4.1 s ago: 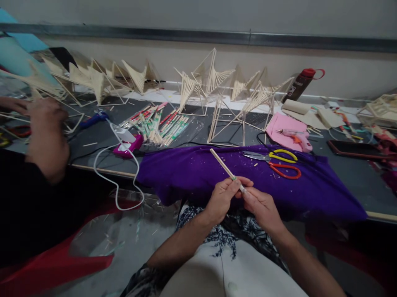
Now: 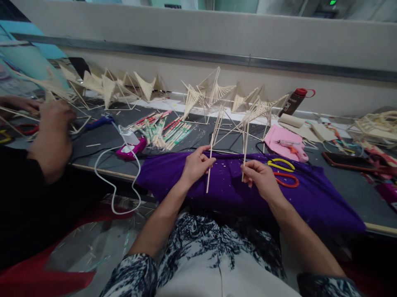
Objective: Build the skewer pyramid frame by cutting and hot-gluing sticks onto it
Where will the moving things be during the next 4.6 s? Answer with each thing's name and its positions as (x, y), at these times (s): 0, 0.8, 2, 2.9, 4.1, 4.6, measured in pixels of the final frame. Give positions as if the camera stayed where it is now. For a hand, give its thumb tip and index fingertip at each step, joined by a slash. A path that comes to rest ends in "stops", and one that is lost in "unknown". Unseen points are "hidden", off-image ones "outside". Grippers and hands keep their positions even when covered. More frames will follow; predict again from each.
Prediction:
wooden chopstick: (245, 153) (249, 145) (228, 109) (219, 125) stops
wooden chopstick: (210, 163) (229, 178) stops
left hand: (216, 160)/(213, 149) (241, 157)/(242, 158) (212, 142)/(213, 138) (212, 144)/(216, 138) stops
right hand: (243, 168)/(243, 170) (244, 152)/(245, 154) (231, 102)/(231, 100) (222, 114)/(225, 114) (222, 113)/(226, 113) (224, 111)/(226, 111)

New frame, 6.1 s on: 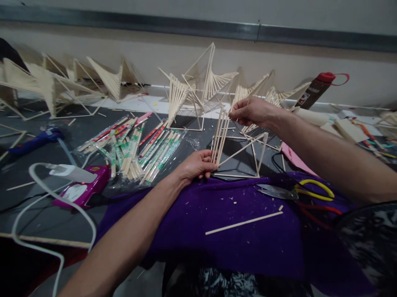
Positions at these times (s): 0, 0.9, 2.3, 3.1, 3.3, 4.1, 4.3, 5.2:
scissors with red and yellow handles: (293, 195) (293, 195) (300, 195) (307, 209) (309, 212) outside outside outside
wooden chopstick: (225, 137) (264, 129) (252, 278) (249, 282) (243, 271) outside outside outside
left hand: (220, 168)/(221, 159) (221, 151)/(218, 145) (269, 259)/(260, 257) (272, 267)/(262, 259) (261, 252)/(253, 248) outside/(296, 292) outside/(296, 287) outside
right hand: (227, 117)/(233, 117) (288, 100)/(288, 105) (322, 208)/(315, 201) unknown

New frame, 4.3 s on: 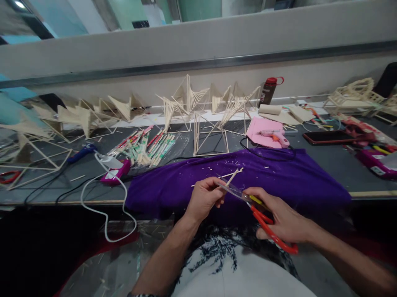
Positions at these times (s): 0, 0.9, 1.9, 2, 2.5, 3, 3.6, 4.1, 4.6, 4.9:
scissors with red and yellow handles: (247, 199) (246, 206) (245, 219) stops
wooden chopstick: (221, 191) (228, 201) (231, 214) (231, 215) (232, 215) (232, 216) (234, 218) (232, 213) stops
left hand: (227, 190)/(226, 187) (233, 201)/(227, 198) (235, 215)/(235, 216) (236, 214)/(236, 217) (237, 216)/(237, 216) (236, 218)/(238, 220) (237, 218)/(240, 220) (234, 215)/(237, 215) stops
right hand: (261, 232)/(245, 198) (255, 219)/(241, 197) (252, 239)/(239, 213) (254, 237)/(241, 214) (251, 247)/(242, 213) (251, 252)/(241, 213) (254, 238)/(242, 220) (249, 243)/(240, 214) (249, 241)/(241, 220) (253, 233)/(242, 217)

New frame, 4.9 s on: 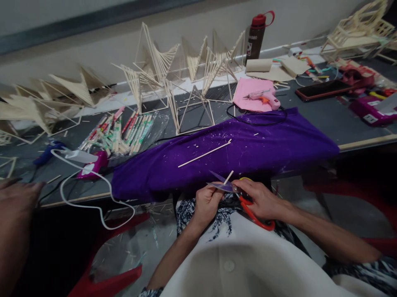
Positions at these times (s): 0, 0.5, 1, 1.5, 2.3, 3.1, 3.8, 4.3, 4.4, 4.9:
scissors with red and yellow handles: (236, 190) (235, 190) (236, 192) (238, 195) (267, 181) (264, 135) stops
wooden chopstick: (221, 188) (221, 189) (223, 191) (222, 198) (167, 214) (213, 183) (201, 198) (187, 201) (185, 201) (171, 182)
left hand: (222, 188)/(226, 189) (225, 190)/(228, 192) (225, 192)/(229, 196) (228, 196)/(228, 202) (169, 202)/(175, 208) (220, 179)/(222, 180) (222, 189)/(223, 189) (207, 193)/(211, 196) (187, 181)/(194, 184) (154, 162)/(160, 160)
right hand: (242, 200)/(231, 188) (240, 212)/(229, 188) (241, 204)/(231, 192) (249, 226)/(236, 190) (271, 213)/(264, 177) (262, 146)/(252, 139) (228, 185)/(229, 186) (234, 198)/(232, 203) (238, 200)/(233, 202) (210, 287)/(188, 255)

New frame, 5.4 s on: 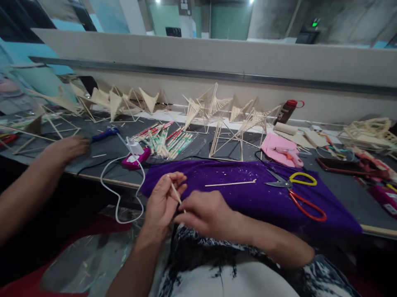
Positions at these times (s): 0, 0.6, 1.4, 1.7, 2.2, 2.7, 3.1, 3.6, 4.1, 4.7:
wooden chopstick: (177, 195) (227, 179) (227, 129) (219, 120) (286, 97) (267, 105) (230, 121) (220, 133) stops
left hand: (171, 177)/(176, 177) (203, 169)/(209, 160) (215, 137)/(218, 135) (233, 138)/(236, 139) unknown
right hand: (177, 220)/(180, 212) (227, 176)/(227, 174) (232, 121)/(234, 122) (226, 116)/(229, 116) (289, 96)/(293, 95) (270, 102)/(272, 102) (230, 117)/(232, 116) (222, 127)/(223, 125) (220, 130)/(221, 129) (219, 131)/(221, 130)

